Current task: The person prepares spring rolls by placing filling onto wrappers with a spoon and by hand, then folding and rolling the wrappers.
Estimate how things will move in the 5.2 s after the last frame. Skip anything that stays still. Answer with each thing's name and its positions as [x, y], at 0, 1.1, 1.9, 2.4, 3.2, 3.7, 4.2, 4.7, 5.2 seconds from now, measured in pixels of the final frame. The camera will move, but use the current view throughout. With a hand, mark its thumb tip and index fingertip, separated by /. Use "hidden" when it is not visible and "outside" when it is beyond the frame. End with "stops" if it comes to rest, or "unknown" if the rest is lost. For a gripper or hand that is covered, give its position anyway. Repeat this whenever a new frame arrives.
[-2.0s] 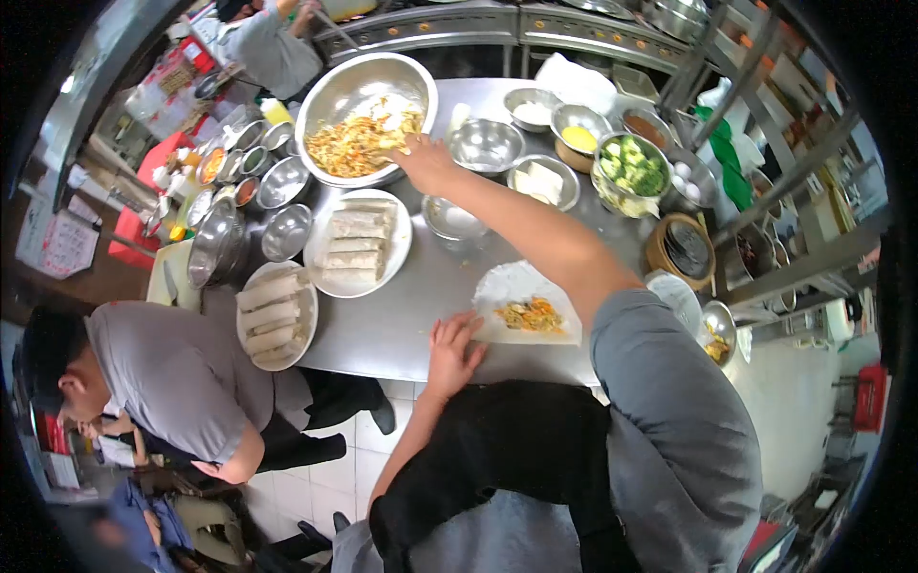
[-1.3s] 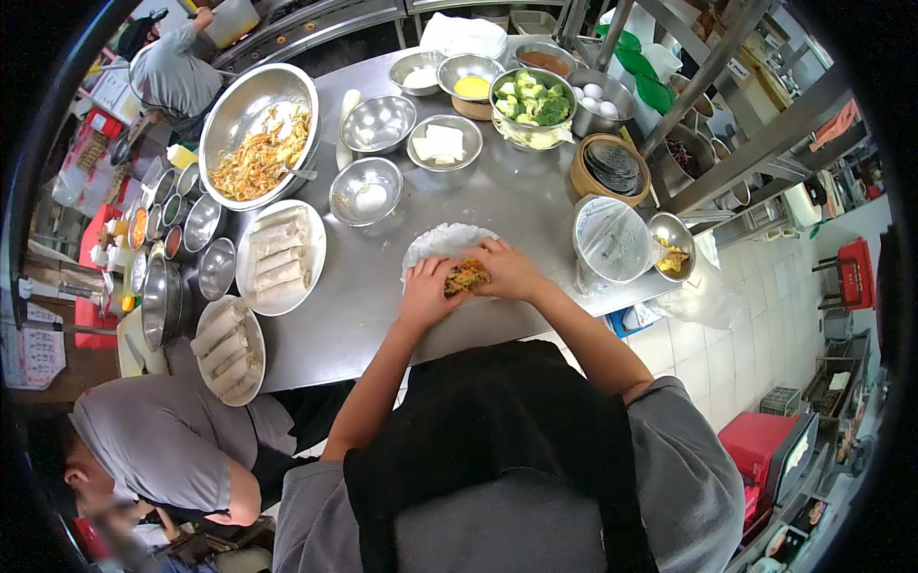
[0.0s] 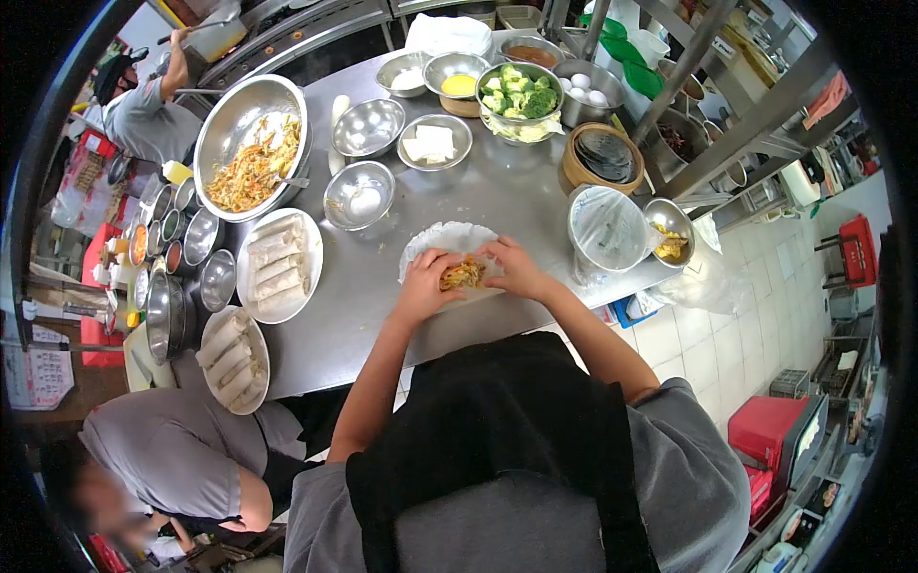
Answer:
left hand: [461, 295]/[459, 260] [435, 292]/[429, 274] [445, 297]/[441, 268] [434, 302]/[428, 268] [463, 291]/[463, 262] [455, 298]/[455, 264] [449, 297]/[447, 262] [435, 301]/[431, 270] [430, 295]/[429, 271]
right hand: [489, 284]/[481, 255] [468, 280]/[463, 266] [460, 292]/[452, 268] [478, 275]/[470, 255] [476, 283]/[469, 262] [478, 270]/[476, 261] [483, 281]/[469, 259] [481, 283]/[469, 258] [487, 269]/[481, 262]

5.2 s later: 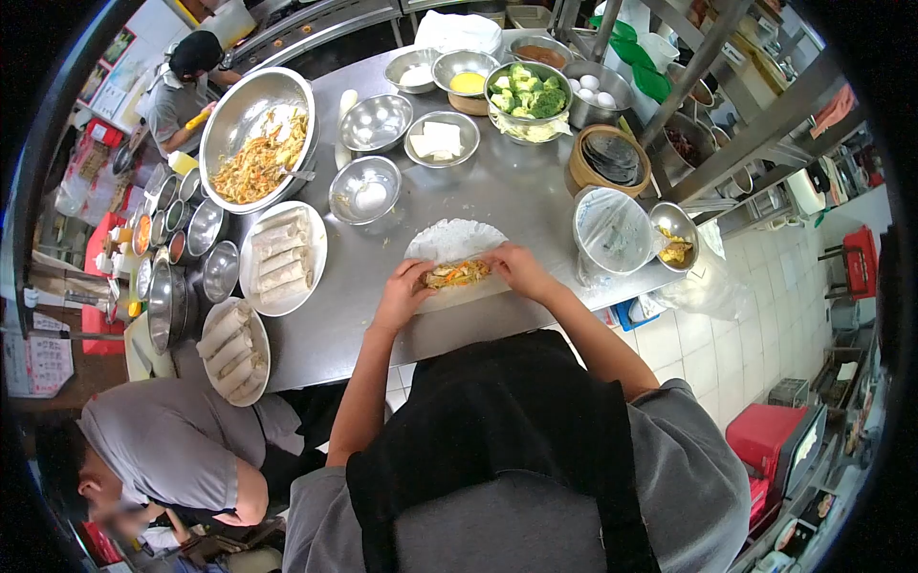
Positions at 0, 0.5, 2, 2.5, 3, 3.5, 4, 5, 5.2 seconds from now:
left hand: [434, 292]/[433, 267] [398, 295]/[390, 282] [425, 288]/[429, 271] [435, 288]/[431, 269] [448, 292]/[442, 263] [456, 291]/[452, 258] [460, 294]/[452, 258] [450, 282]/[449, 264] [450, 285]/[452, 268]
right hand: [492, 268]/[485, 260] [472, 268]/[469, 252] [452, 292]/[442, 273] [480, 246]/[467, 239] [510, 265]/[517, 259] [487, 264]/[487, 244] [465, 279]/[463, 256] [472, 271]/[460, 254] [478, 279]/[472, 257]

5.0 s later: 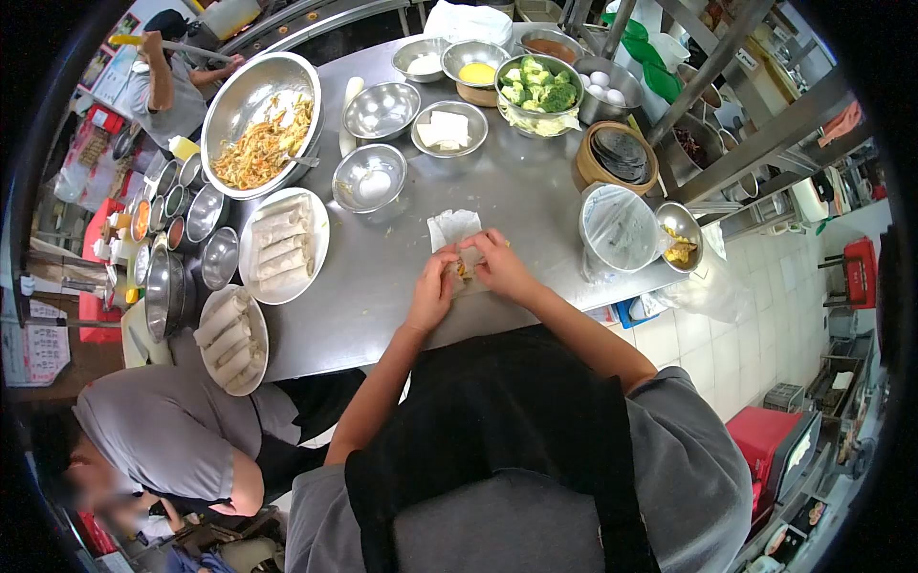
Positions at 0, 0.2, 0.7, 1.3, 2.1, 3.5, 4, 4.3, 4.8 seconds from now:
left hand: [454, 274]/[454, 256] [454, 277]/[457, 260] [468, 292]/[464, 260] [451, 276]/[448, 255] [460, 288]/[454, 269] [454, 295]/[451, 283] [442, 294]/[455, 267] [449, 287]/[463, 262] [449, 267]/[458, 251]
right hand: [477, 263]/[466, 246] [483, 272]/[477, 249] [477, 281]/[472, 257] [481, 285]/[466, 257] [488, 290]/[488, 276] [486, 282]/[481, 271] [485, 279]/[479, 269] [480, 274]/[467, 262] [480, 260]/[474, 253]

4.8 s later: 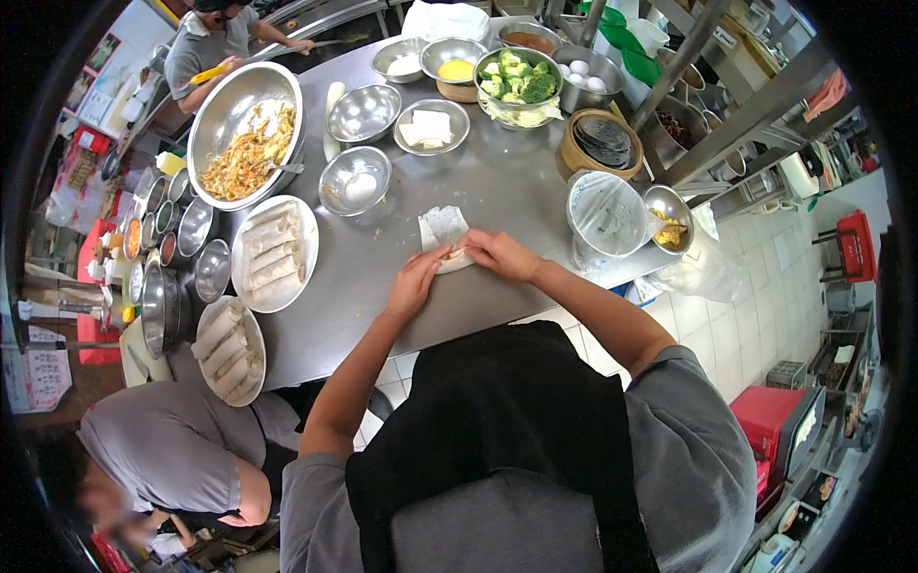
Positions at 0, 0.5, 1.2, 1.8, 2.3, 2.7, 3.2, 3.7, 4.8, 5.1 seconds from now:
left hand: [438, 263]/[447, 247] [439, 258]/[449, 246] [440, 266]/[459, 251] [437, 246]/[449, 235] [420, 275]/[427, 253] [446, 273]/[448, 244] [441, 271]/[447, 247] [447, 270]/[447, 244] [445, 262]/[450, 244] [446, 258]/[449, 242]
right hand: [469, 254]/[463, 248] [460, 254]/[456, 252] [463, 246]/[462, 240] [464, 275]/[441, 258] [462, 270]/[441, 255] [463, 265]/[453, 250] [456, 243]/[442, 245] [458, 222]/[452, 219] [457, 242]/[448, 227] [457, 237]/[448, 227]

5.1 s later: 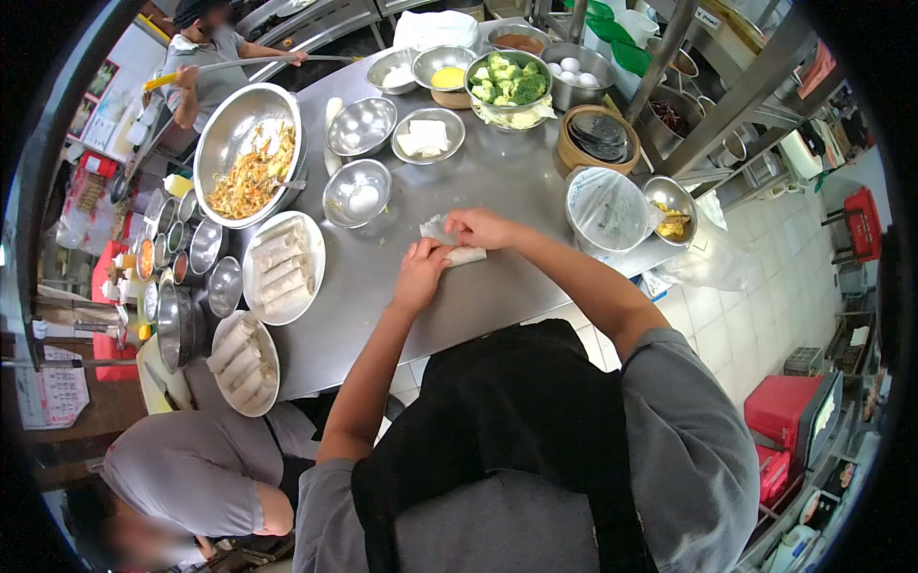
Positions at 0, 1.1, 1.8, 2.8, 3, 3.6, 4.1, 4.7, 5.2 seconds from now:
right hand: [459, 242]/[450, 233] [469, 265]/[452, 242] [469, 259]/[454, 238] [370, 203]/[365, 203] [352, 188]/[348, 204] [445, 221]/[420, 234] [377, 192]/[364, 198] [478, 224]/[455, 231] [445, 195]/[421, 200]

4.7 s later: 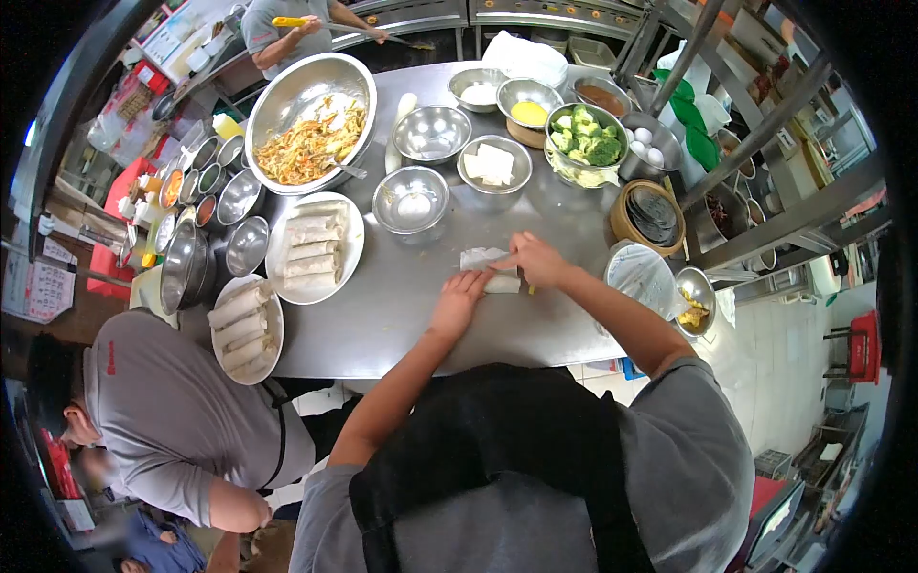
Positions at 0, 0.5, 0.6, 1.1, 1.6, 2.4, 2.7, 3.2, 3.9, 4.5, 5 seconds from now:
spring roll wrapper with filling: [496, 278] [495, 277] [496, 278] [496, 277] [496, 277] [496, 278] [493, 281] [491, 277] [490, 270] [488, 267] [489, 261]
left hand: [482, 295]/[488, 273] [482, 295]/[488, 273] [482, 296]/[488, 274] [481, 298]/[489, 274] [481, 295]/[488, 272] [484, 297]/[491, 274] [482, 293]/[488, 273] [481, 292]/[487, 269] [485, 285]/[494, 263] [484, 277]/[489, 254] [481, 267]/[486, 249]
right hand: [520, 266]/[496, 266] [499, 230]/[474, 227] [456, 206]/[434, 205] [452, 202]/[430, 202] [530, 264]/[503, 263] [514, 245]/[499, 232] [501, 297]/[496, 273] [502, 292]/[497, 270] [503, 287]/[497, 265] [506, 279]/[501, 263] [507, 270]/[499, 257]

